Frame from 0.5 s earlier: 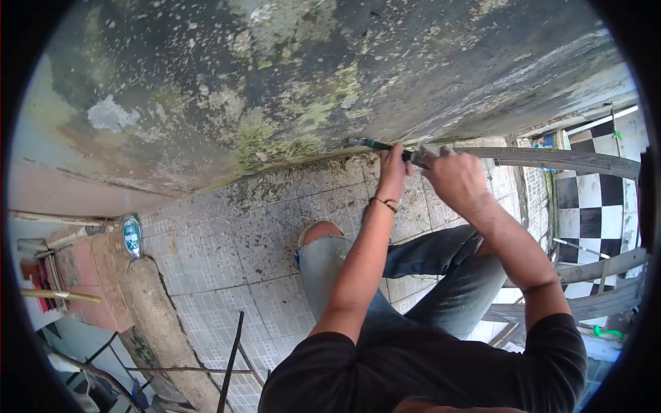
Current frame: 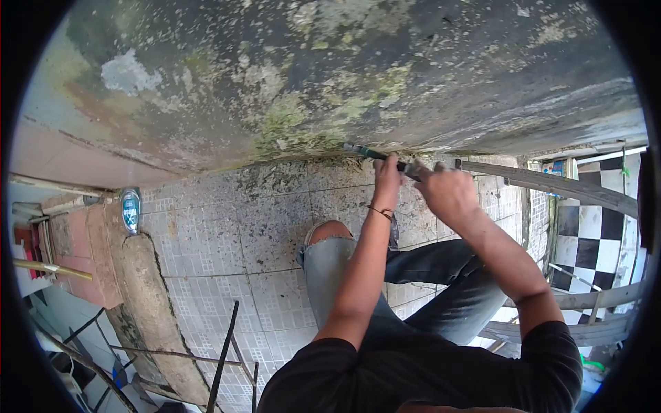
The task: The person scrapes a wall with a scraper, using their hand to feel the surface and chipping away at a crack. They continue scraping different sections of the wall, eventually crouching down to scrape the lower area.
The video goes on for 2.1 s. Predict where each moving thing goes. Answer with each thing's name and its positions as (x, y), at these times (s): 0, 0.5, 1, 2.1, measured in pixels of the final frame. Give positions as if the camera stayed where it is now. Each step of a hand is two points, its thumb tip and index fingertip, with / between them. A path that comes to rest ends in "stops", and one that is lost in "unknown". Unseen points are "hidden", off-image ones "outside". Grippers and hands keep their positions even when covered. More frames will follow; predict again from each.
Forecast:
scraper with a black and teal handle: (383, 158) (370, 158) (345, 160) (282, 169)
left hand: (390, 153)/(392, 157) (384, 155)/(382, 156) (352, 153)/(353, 154) (294, 158)/(300, 163)
right hand: (424, 186)/(423, 179) (411, 186)/(416, 172) (381, 189)/(386, 175) (322, 183)/(318, 172)

